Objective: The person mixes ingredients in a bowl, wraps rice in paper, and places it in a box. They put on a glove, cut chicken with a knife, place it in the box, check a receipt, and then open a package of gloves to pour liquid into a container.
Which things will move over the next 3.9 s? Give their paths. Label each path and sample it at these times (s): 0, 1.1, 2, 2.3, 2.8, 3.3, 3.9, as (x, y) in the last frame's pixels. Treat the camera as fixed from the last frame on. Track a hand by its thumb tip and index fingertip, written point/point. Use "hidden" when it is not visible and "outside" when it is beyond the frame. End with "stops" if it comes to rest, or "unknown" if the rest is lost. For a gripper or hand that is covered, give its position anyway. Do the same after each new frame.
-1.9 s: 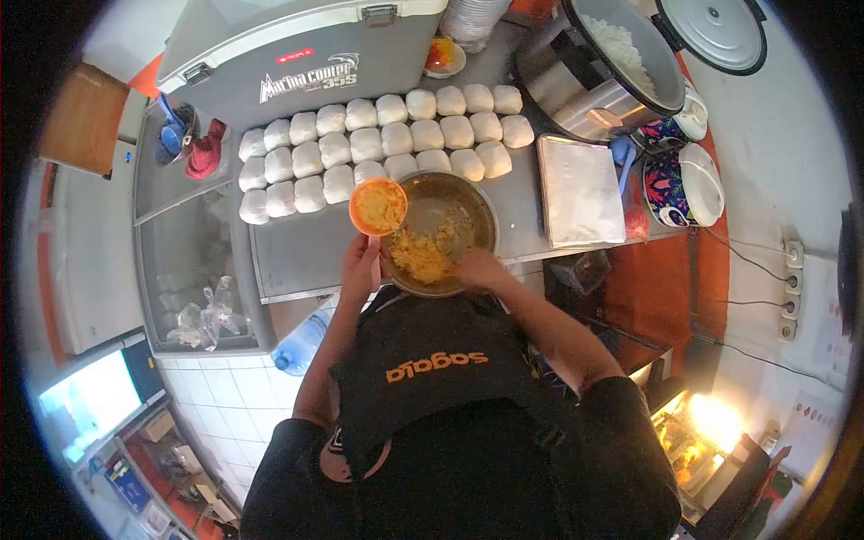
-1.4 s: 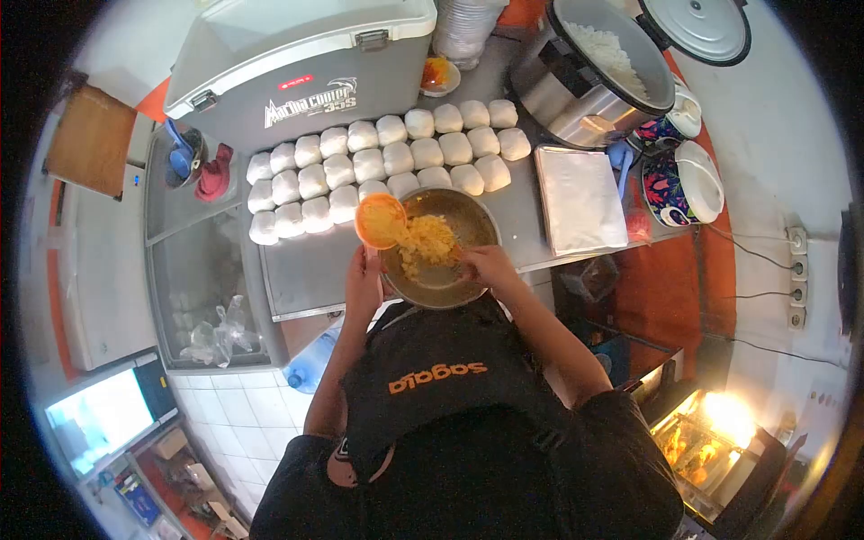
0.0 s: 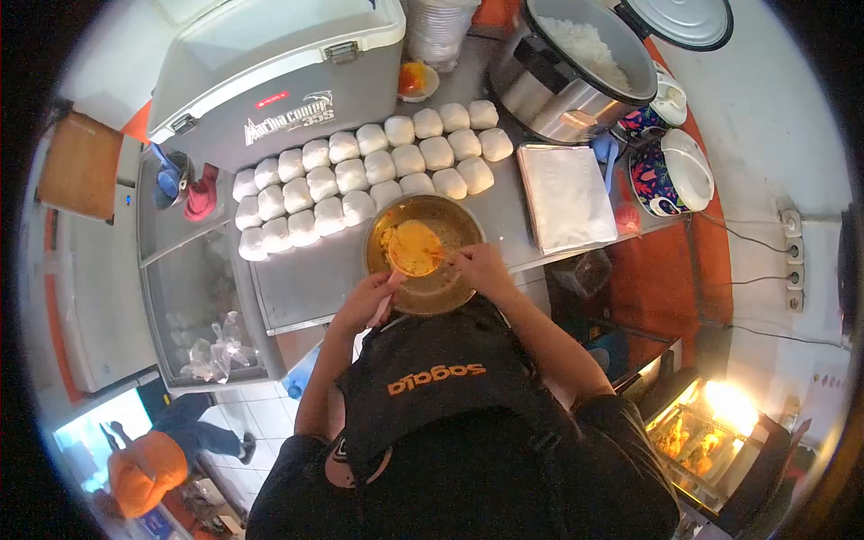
pink plastic scoop: (412, 254) (531, 208) (553, 194) (506, 189) (415, 249) stops
yellow rice portion: (414, 247) (542, 202) (564, 192) stops
left hand: (398, 277)/(398, 293) (553, 231)/(550, 229) (560, 217)/(564, 189) (536, 222)/(531, 201) (536, 190)/(531, 189) (527, 147)/(525, 147) (552, 157)/(554, 155)
right hand: (453, 252)/(460, 262) (618, 208)/(616, 199) (619, 203)/(614, 199) (608, 185)/(604, 175) (586, 168)/(581, 160) (609, 173)/(604, 167) (564, 157)/(558, 143)

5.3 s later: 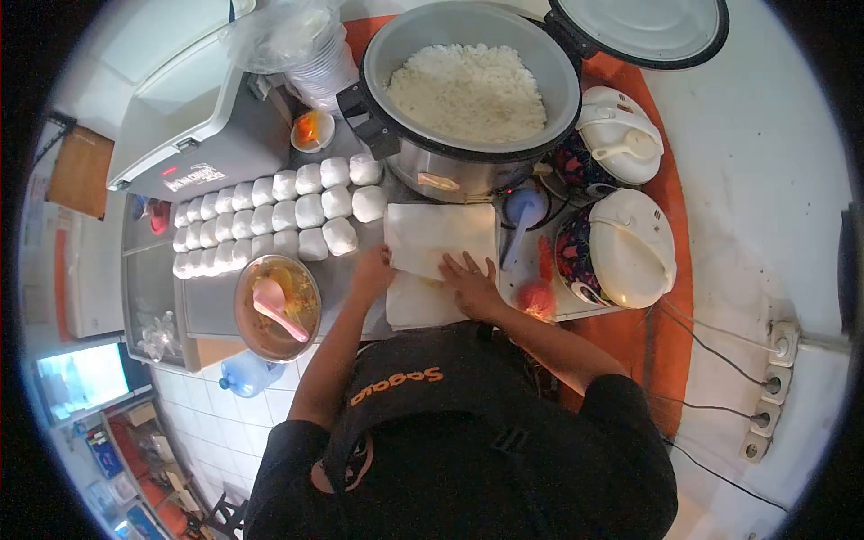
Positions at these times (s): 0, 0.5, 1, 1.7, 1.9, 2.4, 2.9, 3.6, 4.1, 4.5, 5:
metal mixing bowl: (277, 308) (277, 308) (277, 308) (277, 308) (277, 308) (277, 308) (277, 308) (288, 301) (180, 307) (121, 261) (119, 239)
pink plastic scoop: (271, 301) (271, 301) (271, 301) (271, 301) (271, 301) (271, 301) (271, 301) (275, 302) (167, 306) (116, 266) (119, 244)
white paper rice wrapper: (432, 285) (438, 283) (443, 277) (437, 266) (437, 266) (434, 258) (415, 258) (322, 293) (310, 307) (274, 322) (291, 353)
left hand: (401, 261)/(391, 257) (416, 272)/(424, 274) (419, 271)/(415, 271) (411, 270)/(415, 260) (409, 279)/(413, 267) (415, 263)/(414, 262) (414, 285)/(411, 268) (275, 345)/(279, 351) (171, 347)/(171, 337) (127, 284)/(126, 283) (126, 260)/(131, 257)
right hand: (461, 293)/(444, 266) (451, 294)/(447, 273) (467, 265)/(470, 262) (463, 266)/(460, 254) (470, 277)/(463, 261) (453, 245)/(462, 242) (406, 265)/(434, 242) (321, 291)/(323, 268) (313, 291)/(322, 283) (279, 303)/(286, 302) (295, 345)/(306, 339)

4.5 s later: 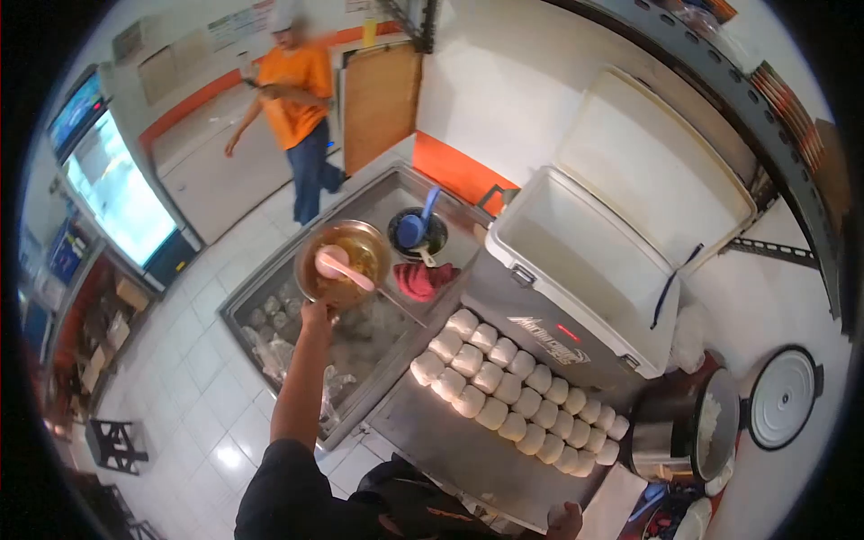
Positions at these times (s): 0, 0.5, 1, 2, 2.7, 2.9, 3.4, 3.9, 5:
metal mixing bowl: (342, 263) (351, 232) hidden hidden hidden hidden (320, 266) (320, 266) hidden
pink plastic scoop: (336, 263) (349, 239) hidden hidden hidden hidden hidden (277, 339) hidden
white paper rice wrapper: (558, 514) (548, 536) outside hidden hidden hidden hidden hidden hidden
left hand: (329, 296)/(323, 289) (339, 261)/(343, 262) (517, 489)/(518, 484) outside unknown
right hand: (570, 504)/(567, 503) (550, 531)/(552, 528) outside unknown

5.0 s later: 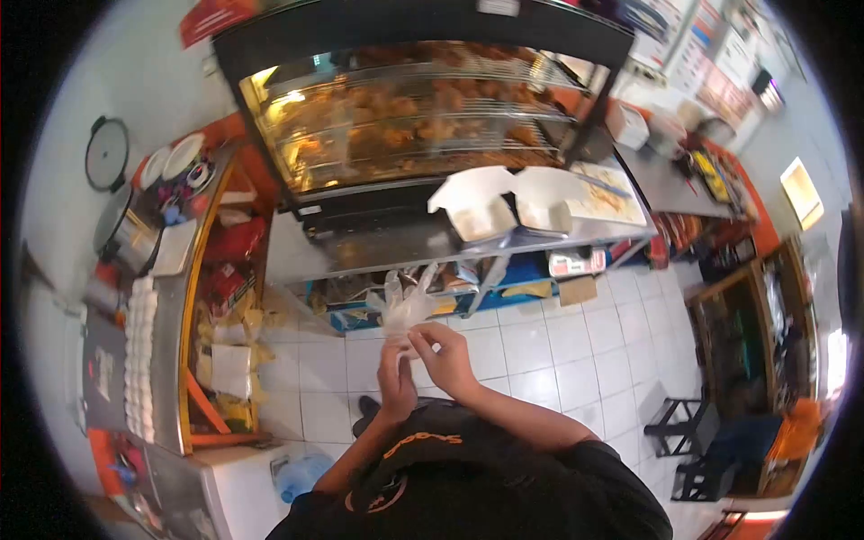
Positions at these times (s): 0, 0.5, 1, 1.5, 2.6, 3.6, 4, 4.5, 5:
fried chicken cutlet: hidden hidden hidden hidden hidden (571, 83) (621, 178) (598, 190) (612, 177)
left hand: (415, 359)/(407, 337) (529, 274)/(534, 266) (561, 178)/(568, 179) (581, 153)/(584, 152) (554, 74)/(552, 62) (569, 93)/(565, 83) (614, 174)/(613, 180) (595, 195)/(587, 192) (600, 169)/(601, 160)
right hand: (408, 342)/(410, 331) (543, 287)/(547, 278) (573, 197)/(574, 193) (596, 181)/(598, 167) (638, 194)/(634, 187) (638, 200)/(635, 197) (624, 196)/(622, 184) (630, 190)/(629, 191) (620, 193)/(621, 199)

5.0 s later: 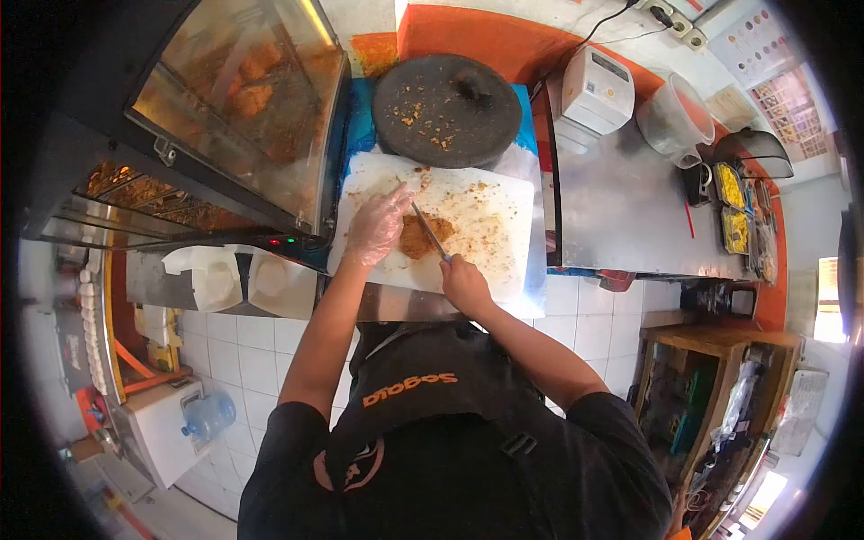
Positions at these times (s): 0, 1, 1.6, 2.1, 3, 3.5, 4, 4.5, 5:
blue-handled knife: (432, 236) (413, 243) (415, 245) (409, 255) (436, 248) (446, 236) (452, 236) (477, 245) (497, 244)
fried chicken cutlet: (424, 235) (419, 236) (423, 236) (424, 236) (429, 237) (430, 235) (441, 231) (421, 231) (421, 223)
left hand: (395, 218)/(410, 196) (378, 215)/(398, 194) (380, 228)/(395, 203) (375, 236)/(391, 214) (403, 223)/(426, 206) (411, 206)/(433, 190) (421, 208)/(441, 193) (424, 243)/(386, 229) (447, 232)/(422, 211)
right hand: (442, 262)/(452, 267) (425, 273)/(437, 281) (425, 273)/(437, 280) (420, 282)/(431, 290) (443, 275)/(453, 285) (452, 261)/(458, 273) (457, 263)/(464, 273) (490, 278)/(500, 286) (507, 285)/(516, 290)

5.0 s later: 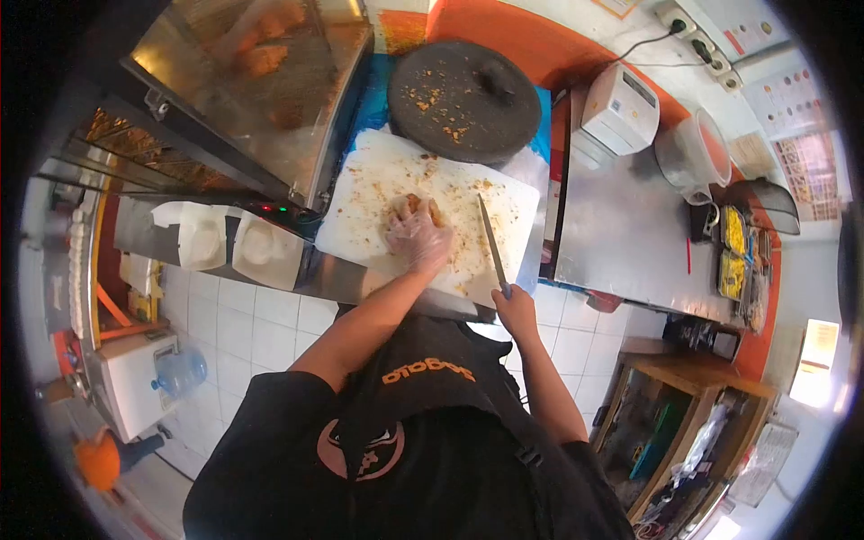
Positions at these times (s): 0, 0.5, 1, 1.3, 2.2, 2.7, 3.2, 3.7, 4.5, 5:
blue-handled knife: (493, 247) (477, 227) (476, 226) (476, 228) (475, 228) (489, 231) (442, 226) (440, 229) (428, 233) (435, 231)
fried chicken cutlet: (419, 212) (383, 219) (284, 239) (285, 249) stops
left hand: (443, 226)/(422, 201) (394, 223)/(385, 212) (291, 250)/(263, 237) (147, 181)/(138, 168) (116, 120)/(101, 103) (421, 259)/(415, 207) (400, 213)/(420, 186) (398, 209)/(416, 189) (390, 216)/(408, 191) (399, 205)/(418, 183)
right hand: (495, 290)/(504, 296) (486, 269)/(496, 274) (483, 271)/(490, 278) (483, 272)/(489, 278) (480, 271)/(487, 278) (493, 271)/(491, 288) (464, 256)/(467, 274) (459, 246)/(466, 265) (444, 256)/(450, 277) (451, 255)/(455, 275)

